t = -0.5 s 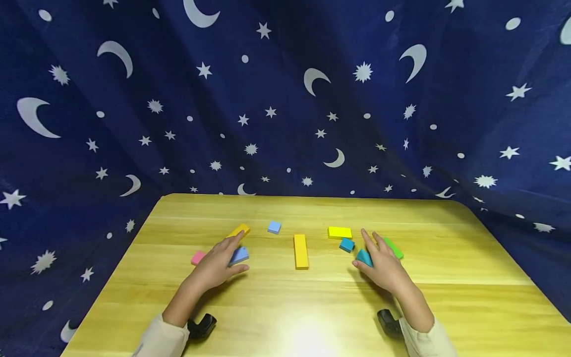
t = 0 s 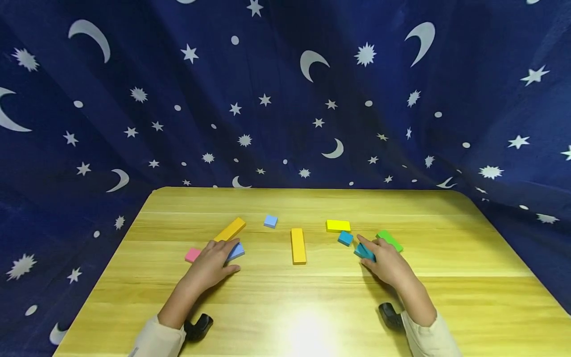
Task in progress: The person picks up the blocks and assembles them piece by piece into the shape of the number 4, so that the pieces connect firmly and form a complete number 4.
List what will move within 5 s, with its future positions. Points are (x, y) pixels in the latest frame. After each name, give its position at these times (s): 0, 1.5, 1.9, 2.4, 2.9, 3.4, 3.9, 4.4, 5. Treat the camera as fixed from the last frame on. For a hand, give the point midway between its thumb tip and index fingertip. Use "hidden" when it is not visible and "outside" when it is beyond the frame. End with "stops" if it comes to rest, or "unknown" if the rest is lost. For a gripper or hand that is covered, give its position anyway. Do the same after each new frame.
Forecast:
light blue rectangular block: (234, 252) (274, 318) (287, 335) (295, 346) (295, 348) (296, 346) (294, 335) stops
teal rectangular block: (367, 254) (341, 285) (334, 289) (324, 297) (310, 306) (299, 307) (294, 298) stops
left hand: (243, 255) (281, 325) (295, 343) (301, 355) outside (301, 356) (299, 343) stops
right hand: (368, 251) (345, 291) (339, 294) (329, 303) (315, 311) (305, 308) (302, 302) stops

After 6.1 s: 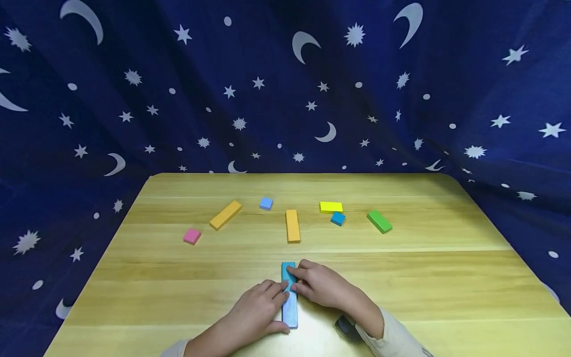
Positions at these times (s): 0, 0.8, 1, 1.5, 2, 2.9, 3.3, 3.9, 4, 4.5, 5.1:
small teal square block: (338, 218) (338, 218) (338, 218) (336, 216) (336, 216) (311, 242) (300, 249) (289, 249) (288, 250) (286, 250) (285, 246)
right hand: (295, 281) (329, 221) (333, 215) (338, 214) (341, 215) (316, 246) (304, 253) (294, 254) (294, 253) (292, 252) (289, 252)

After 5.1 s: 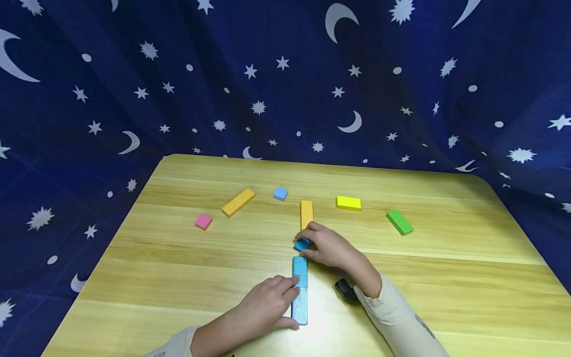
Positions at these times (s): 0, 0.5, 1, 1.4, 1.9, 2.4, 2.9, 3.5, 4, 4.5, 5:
left hand: (305, 313) (305, 312) (305, 312) (305, 311) (305, 306) (309, 293) (312, 285) stops

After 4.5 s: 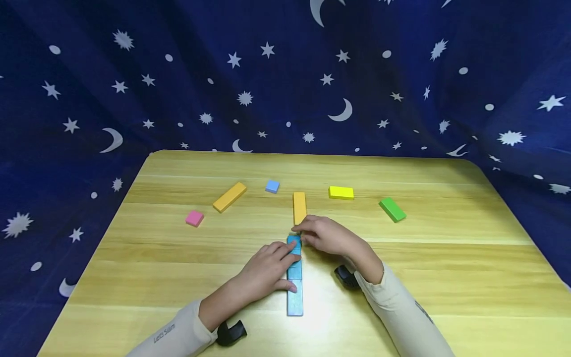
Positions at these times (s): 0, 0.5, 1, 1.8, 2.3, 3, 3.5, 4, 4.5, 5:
green rectangular block: (393, 209) (393, 209) (391, 208) (390, 206) (388, 204) (357, 209) (340, 226) (326, 235) (320, 239) (315, 242)
right hand: (303, 236) (338, 212) (378, 197) (396, 200) (393, 198) (361, 209) (343, 225) (328, 234) (321, 240) (314, 243)

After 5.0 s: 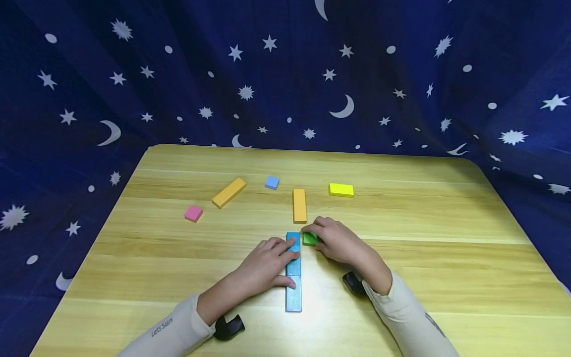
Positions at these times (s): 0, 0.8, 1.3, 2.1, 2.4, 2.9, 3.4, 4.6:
right hand: (315, 240) (311, 241) (311, 242) (311, 241) (311, 242) (311, 242) (311, 242) (312, 212)

